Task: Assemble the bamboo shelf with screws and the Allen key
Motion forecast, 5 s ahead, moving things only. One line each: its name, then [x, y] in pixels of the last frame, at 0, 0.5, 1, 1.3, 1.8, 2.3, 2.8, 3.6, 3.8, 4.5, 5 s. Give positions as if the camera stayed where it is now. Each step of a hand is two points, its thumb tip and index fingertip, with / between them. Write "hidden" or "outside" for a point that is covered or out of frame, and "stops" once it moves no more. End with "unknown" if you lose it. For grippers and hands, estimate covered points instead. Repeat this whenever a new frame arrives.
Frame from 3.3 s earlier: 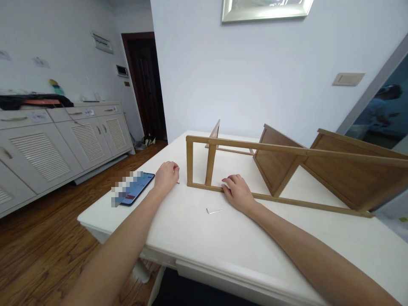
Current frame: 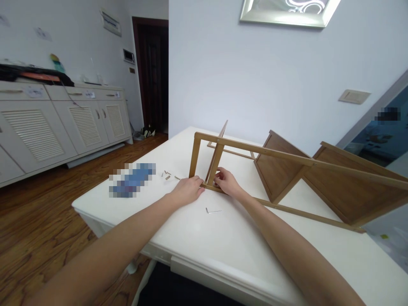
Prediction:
right hand: [216, 179]/[211, 173] [211, 180]/[208, 179] [212, 178]/[209, 179] [211, 178]/[210, 177] [211, 179]/[208, 180] stops

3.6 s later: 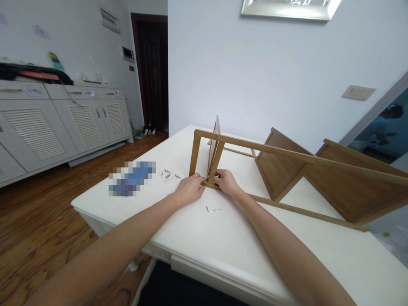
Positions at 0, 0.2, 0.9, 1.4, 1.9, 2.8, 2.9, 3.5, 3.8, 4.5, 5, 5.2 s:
left hand: [203, 186]/[206, 181] [203, 186]/[205, 181] [203, 186]/[204, 181] [204, 186]/[202, 186] stops

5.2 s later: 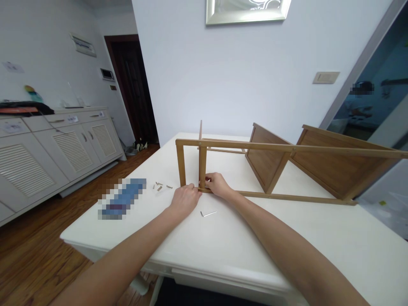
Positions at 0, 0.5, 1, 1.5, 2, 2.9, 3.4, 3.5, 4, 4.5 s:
right hand: [204, 182]/[201, 183] [205, 182]/[201, 184] [204, 182]/[201, 184] [205, 183]/[200, 183] [206, 181]/[200, 181] [209, 180]/[202, 173] [209, 179]/[202, 173] [210, 179]/[203, 174] [213, 186]/[207, 178] [210, 190]/[209, 172]

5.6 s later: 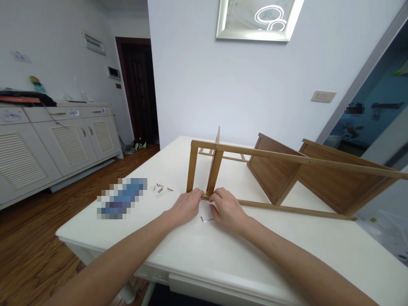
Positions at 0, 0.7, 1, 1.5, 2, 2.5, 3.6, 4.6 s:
silver Allen key: [207, 220] [217, 201] [224, 206] [222, 198] hidden hidden [207, 206] [207, 207]
right hand: [215, 205]/[211, 205] [226, 209]/[216, 202] [225, 208]/[219, 204] [223, 203]/[221, 194] [215, 224]/[204, 221] [217, 209]/[216, 209] [212, 219]/[207, 225] [216, 219]/[209, 224]

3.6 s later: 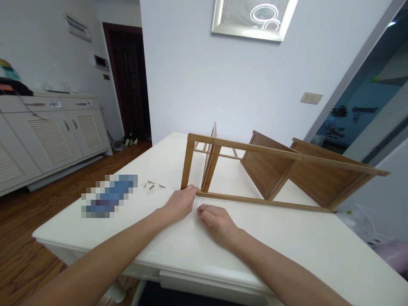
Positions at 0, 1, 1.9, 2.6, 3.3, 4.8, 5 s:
right hand: [204, 215]/[199, 221] [208, 214]/[201, 219] [202, 215]/[197, 216] [204, 214]/[196, 213] stops

